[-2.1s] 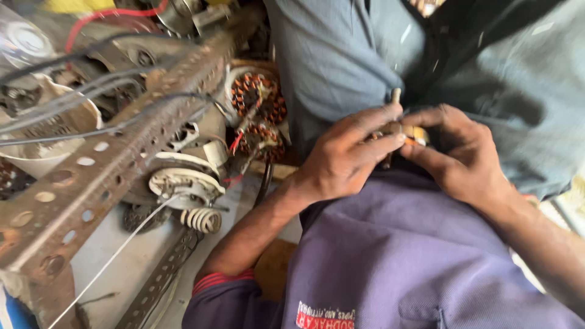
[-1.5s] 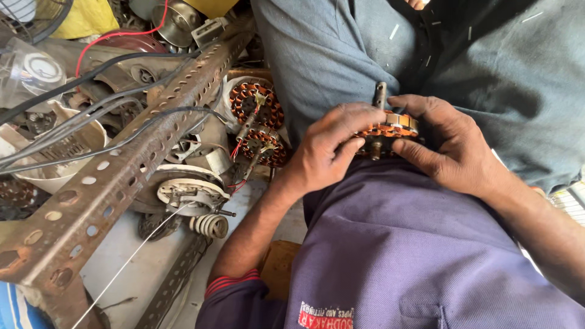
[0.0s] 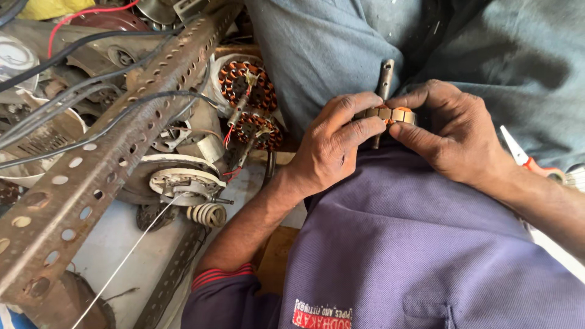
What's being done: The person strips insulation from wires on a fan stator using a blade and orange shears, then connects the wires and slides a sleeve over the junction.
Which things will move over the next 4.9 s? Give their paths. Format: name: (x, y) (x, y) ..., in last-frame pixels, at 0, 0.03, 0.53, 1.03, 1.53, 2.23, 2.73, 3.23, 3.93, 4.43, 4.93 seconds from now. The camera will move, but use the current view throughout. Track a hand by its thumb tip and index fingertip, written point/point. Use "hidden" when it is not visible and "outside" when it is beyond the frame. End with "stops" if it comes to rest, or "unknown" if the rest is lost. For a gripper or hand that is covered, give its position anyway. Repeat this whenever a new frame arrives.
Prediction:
copper-wound fan stator with shaft: (384, 116) (384, 117) (369, 147) (369, 157) (407, 150) (394, 145) stops
orange-handled scissors: (528, 162) (528, 162) (528, 162) (528, 162) (528, 162) (498, 185) (501, 178) (440, 146) (438, 143) (432, 142) (496, 180)
small white insulation paper piece: hidden hidden hidden hidden (435, 102) (448, 105) (450, 100) (442, 103) (438, 96) (431, 100) (422, 102)
left hand: (363, 126)/(383, 119) (363, 128)/(383, 119) (431, 20)/outside unknown
right hand: (395, 131)/(391, 112) (395, 130)/(392, 112) (391, 141)/(384, 127) (391, 148)/(383, 134) (398, 168)/(392, 143) (498, 206)/(504, 161) (486, 199)/(511, 136) (436, 179)/(440, 127) (429, 174)/(440, 122) (427, 168)/(430, 122) (505, 194)/(489, 180)

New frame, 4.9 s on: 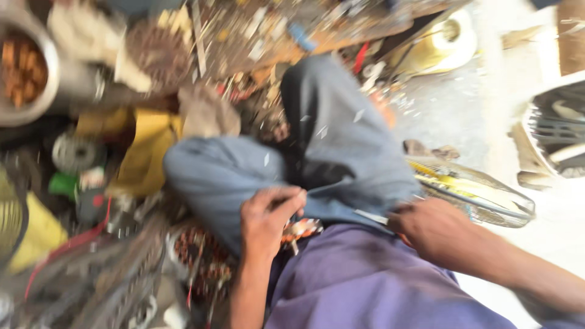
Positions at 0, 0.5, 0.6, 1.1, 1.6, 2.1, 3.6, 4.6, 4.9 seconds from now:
copper-wound fan stator with shaft: (301, 230) (301, 230) (301, 230) (301, 230) (301, 230) (284, 233) (284, 222) (285, 220) (294, 218)
small white insulation paper piece: (302, 198) (300, 200) (300, 201) (299, 201) hidden hidden (286, 228) (289, 223) (288, 220)
left hand: (300, 199)/(298, 192) (291, 202)/(280, 185) (291, 203)/(280, 187) (290, 206)/(280, 196) (291, 203)/(279, 192) (272, 191)/(271, 184) (285, 247)/(286, 235) (297, 237)/(292, 226) (295, 233)/(289, 221)
right hand: (398, 230)/(383, 224) (312, 206)/(307, 198) (311, 207)/(306, 200) (307, 206)/(307, 201) (307, 206)/(303, 200) (287, 245)/(278, 225) (304, 226)/(295, 217) stops

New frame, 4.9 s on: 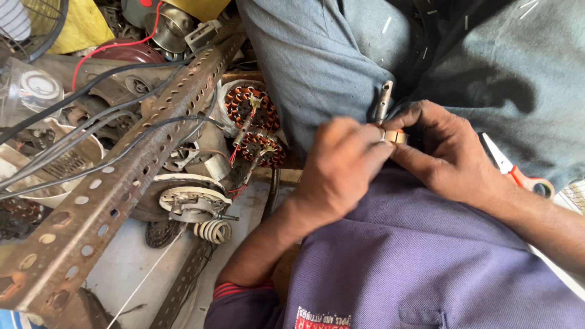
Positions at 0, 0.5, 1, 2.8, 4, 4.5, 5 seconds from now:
copper-wound fan stator with shaft: (388, 136) (370, 139) (384, 136) (361, 174) (381, 164) stops
orange-handled scissors: (514, 172) (514, 172) (514, 172) (514, 172) (496, 192) (433, 169) (430, 161)
left hand: (383, 155)/(385, 137) (369, 141)/(367, 130) (371, 149)/(384, 135) unknown
right hand: (388, 152)/(385, 133) (379, 147)/(378, 131) (385, 150)/(384, 130) (376, 167)/(364, 153) (498, 216)/(494, 181) (434, 199)/(429, 150) (431, 187)/(426, 142)

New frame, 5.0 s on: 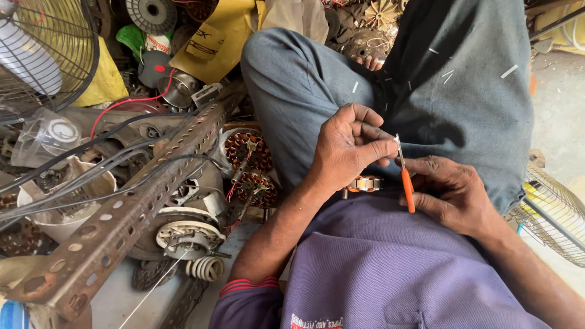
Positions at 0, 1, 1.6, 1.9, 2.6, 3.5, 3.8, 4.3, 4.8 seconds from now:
orange-handled scissors: (406, 181) (415, 174) (396, 168) (395, 167) (405, 164) hidden hidden hidden hidden
small white insulation paper piece: (397, 142) (400, 145) (388, 129) (389, 130) (388, 127) (391, 131) (398, 131) (398, 123) (380, 135)
left hand: (392, 140)/(379, 121) (393, 140)/(382, 119) (382, 128)/(380, 113) (382, 128)/(372, 108) (379, 127)/(370, 108) (387, 132)/(380, 115) (393, 132)/(384, 120) (395, 124)/(381, 114) (380, 103)/(377, 94)
right hand: (407, 202)/(401, 165) (414, 199)/(409, 160) (395, 193)/(393, 152) (393, 192)/(392, 150) (408, 188)/(404, 153) (400, 140)/(398, 129) (404, 138)/(404, 129) (405, 127)/(408, 119) (387, 135)/(384, 113)

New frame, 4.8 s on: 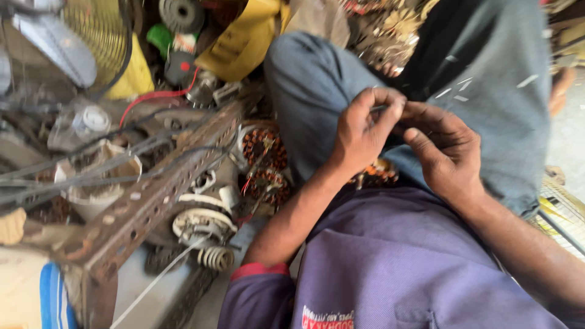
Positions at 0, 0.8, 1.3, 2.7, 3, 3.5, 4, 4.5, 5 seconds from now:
copper-wound fan stator with shaft: (375, 172) (367, 153) (365, 152) (367, 158) (367, 162) (372, 162) (360, 162) (366, 162) (375, 164)
small white insulation paper piece: (397, 138) (366, 156) (362, 157) (373, 163) (374, 162) hidden hidden hidden hidden
left hand: (398, 108)/(396, 99) (363, 164)/(366, 156) (362, 165)/(362, 158) (368, 166)/(367, 143) (369, 165)/(365, 157) (365, 177)/(373, 161) (356, 171)/(354, 153) (367, 171)/(358, 156) (359, 172)/(368, 153)
right hand: (404, 138)/(402, 117) (381, 165)/(372, 149) (381, 164)/(372, 149) (381, 176)/(376, 154) (376, 171)/(375, 156) (382, 177)/(378, 159) (379, 178)/(368, 158) (376, 176)/(371, 158) (377, 170)/(371, 157)

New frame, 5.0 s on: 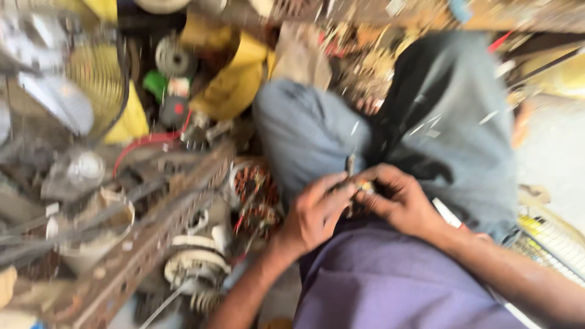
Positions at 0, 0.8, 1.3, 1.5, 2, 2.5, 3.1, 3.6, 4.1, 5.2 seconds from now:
copper-wound fan stator with shaft: (358, 192) (347, 208) (353, 210) (354, 211) (361, 207) stops
orange-handled scissors: (459, 225) (459, 225) (459, 225) (459, 225) (457, 238) (436, 214) (407, 192) (393, 198) (395, 196) hidden
left hand: (344, 200)/(351, 183) (440, 59)/(455, 19) unknown
right hand: (361, 197)/(355, 185) (357, 202)/(351, 193) (363, 207)/(357, 197) (363, 212)/(358, 199) (452, 250)/(452, 230) (441, 241)/(438, 200) (404, 213)/(405, 179) (391, 222)/(393, 181) (401, 216)/(396, 183) (401, 178)/(400, 170)

